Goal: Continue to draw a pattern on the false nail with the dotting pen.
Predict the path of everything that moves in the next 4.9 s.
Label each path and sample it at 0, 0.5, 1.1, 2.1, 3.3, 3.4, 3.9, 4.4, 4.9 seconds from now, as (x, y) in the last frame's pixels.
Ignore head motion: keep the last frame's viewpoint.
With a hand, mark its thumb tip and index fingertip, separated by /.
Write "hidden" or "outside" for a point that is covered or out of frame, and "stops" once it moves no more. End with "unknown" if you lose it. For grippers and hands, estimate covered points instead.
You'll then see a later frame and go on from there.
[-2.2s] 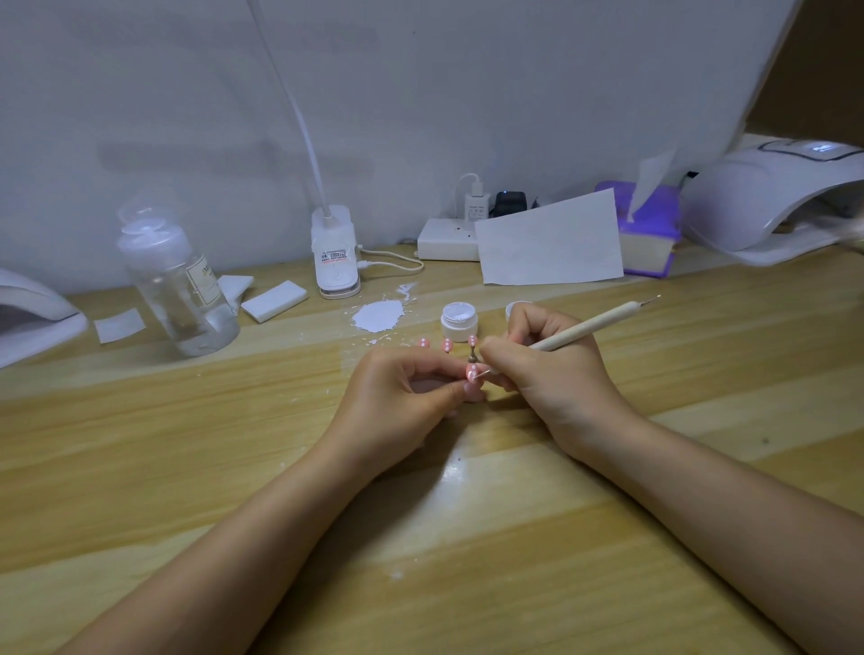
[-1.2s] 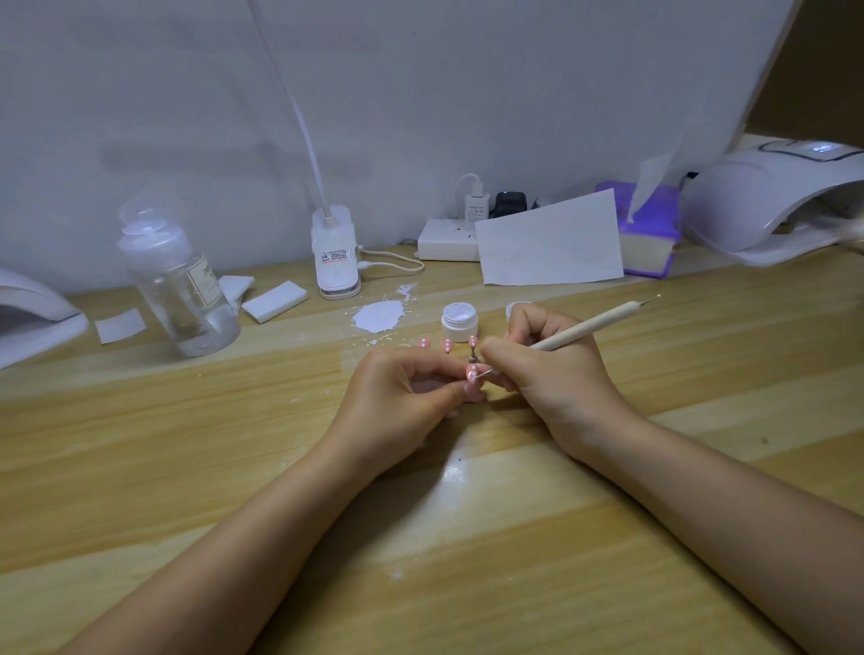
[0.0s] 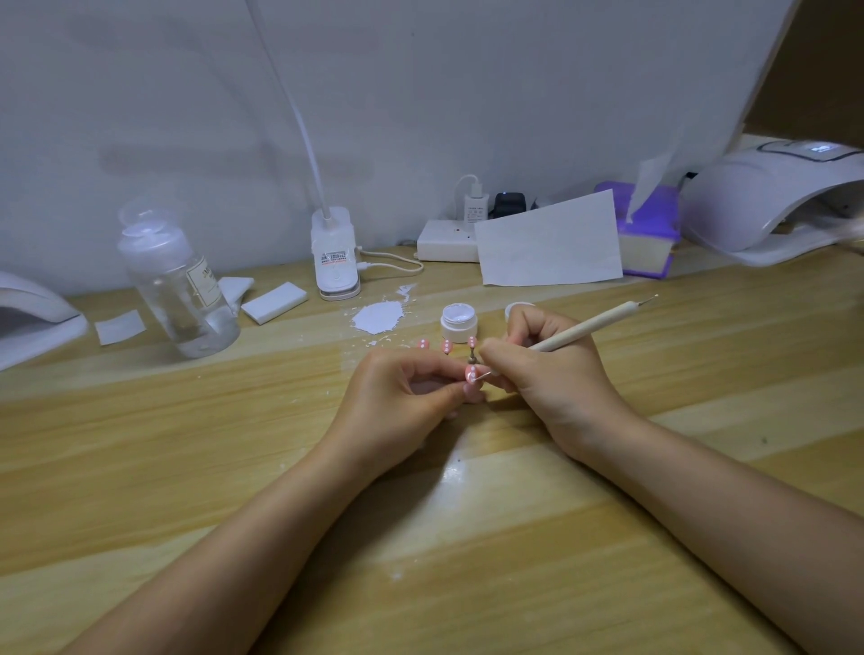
white dotting pen: (568, 336) (577, 334) (571, 336) (572, 336) (572, 335) (571, 336) (605, 293) (485, 251) (530, 249)
right hand: (478, 352)/(521, 361) (483, 337)/(532, 350) (479, 348)/(522, 360) (478, 342)/(523, 350) (479, 341)/(520, 352) (480, 339)/(521, 350) (491, 260)/(531, 292) (448, 278)/(465, 284) (457, 228)/(471, 270)

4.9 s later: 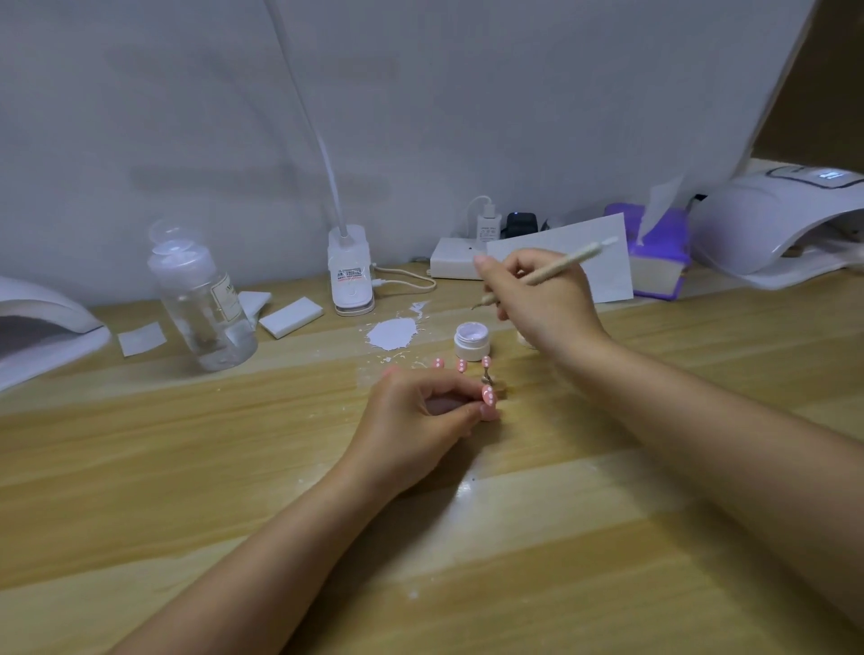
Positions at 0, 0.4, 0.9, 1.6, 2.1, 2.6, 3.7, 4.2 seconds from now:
white dotting pen: (544, 273) (590, 349) (583, 349) stops
left hand: (489, 406)/(499, 400) (493, 402)/(507, 400) (493, 405)/(512, 388) (491, 406)/(509, 398) (490, 407)/(504, 405) (492, 407)/(510, 401) stops
right hand: (474, 251)/(486, 292) (480, 334)/(535, 366) (486, 354)/(529, 372) (484, 353)/(523, 373) (485, 358)/(527, 376) (483, 362)/(525, 378) (483, 364)/(523, 381) (485, 367)/(524, 387)

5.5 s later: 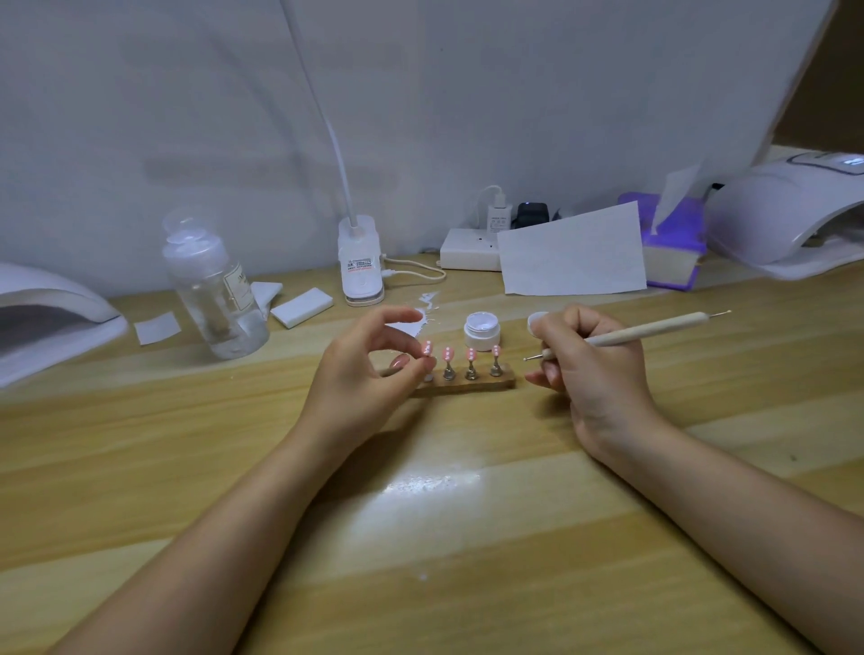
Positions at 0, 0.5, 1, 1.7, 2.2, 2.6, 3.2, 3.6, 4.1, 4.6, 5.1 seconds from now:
white dotting pen: (628, 334) (625, 334) (620, 335) (624, 333) (620, 337) (620, 305) (500, 263) (496, 266) (594, 292) (608, 341) (601, 338)
larger pink false nail on a metal holder: (401, 361) (401, 361) (399, 364) (470, 329) (509, 384) (510, 391) stops
left hand: (430, 359)/(426, 317) (438, 377)/(428, 326) (412, 370)/(408, 376) (487, 343)/(484, 339) (516, 399)/(523, 394) (507, 401)/(522, 401) (510, 397)/(516, 398) (508, 400)/(518, 399) (510, 403)/(521, 403) stops
right hand: (524, 318)/(560, 355) (521, 321)/(559, 355) (519, 316)/(555, 353) (520, 300)/(550, 341) (511, 306)/(555, 340) (529, 260)/(547, 309) (473, 291)/(487, 295) (469, 294)/(484, 301) (509, 252)/(521, 295) (500, 340)/(540, 363) (503, 349)/(542, 368)

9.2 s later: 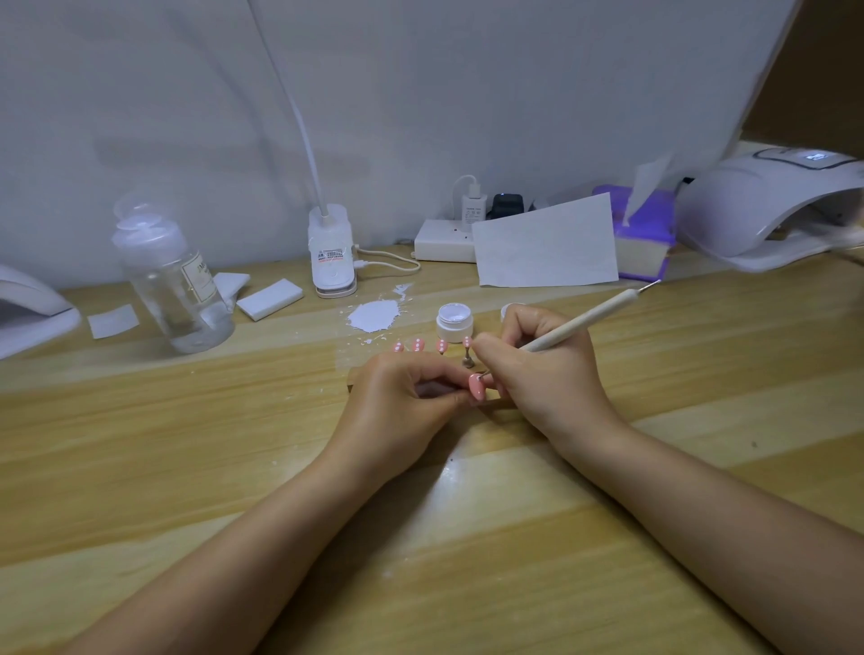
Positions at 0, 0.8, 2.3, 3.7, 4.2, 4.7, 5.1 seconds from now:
white dotting pen: (570, 327) (569, 327) (483, 251) (572, 331) stops
right hand: (476, 343)/(513, 361) (477, 344)/(512, 362) (437, 271)/(465, 282) (473, 333)/(515, 354) (477, 343)/(515, 360) stops

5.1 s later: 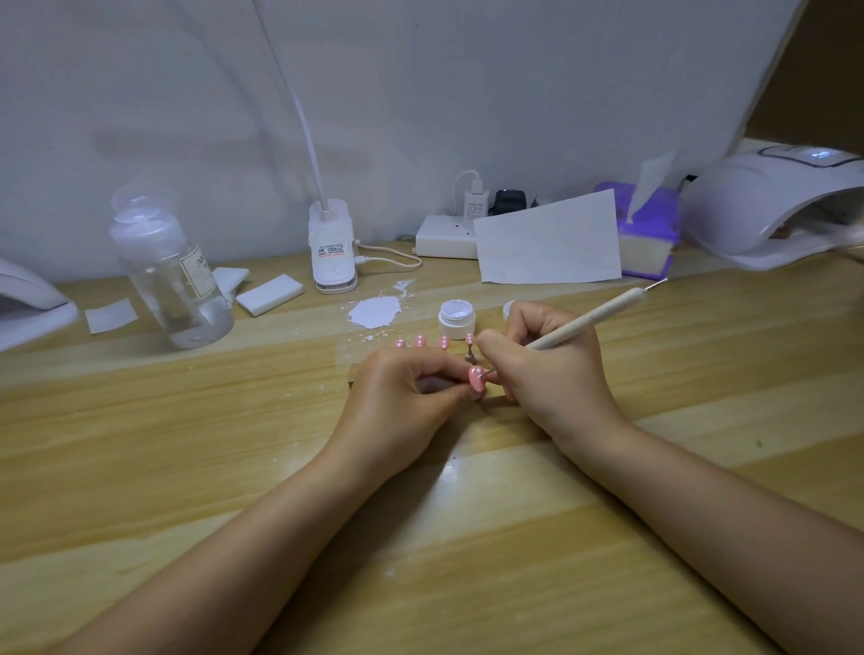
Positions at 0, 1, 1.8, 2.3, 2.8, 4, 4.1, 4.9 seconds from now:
white dotting pen: (575, 327) (574, 327) (575, 326) (575, 326) (575, 328) (621, 313) (614, 296) (476, 252)
right hand: (481, 340)/(520, 360) (480, 341)/(518, 361) (479, 340)/(522, 360) (480, 342)/(520, 360) (479, 340)/(519, 361) (509, 269)/(543, 319) (494, 257)/(531, 299) (449, 284)/(461, 283)

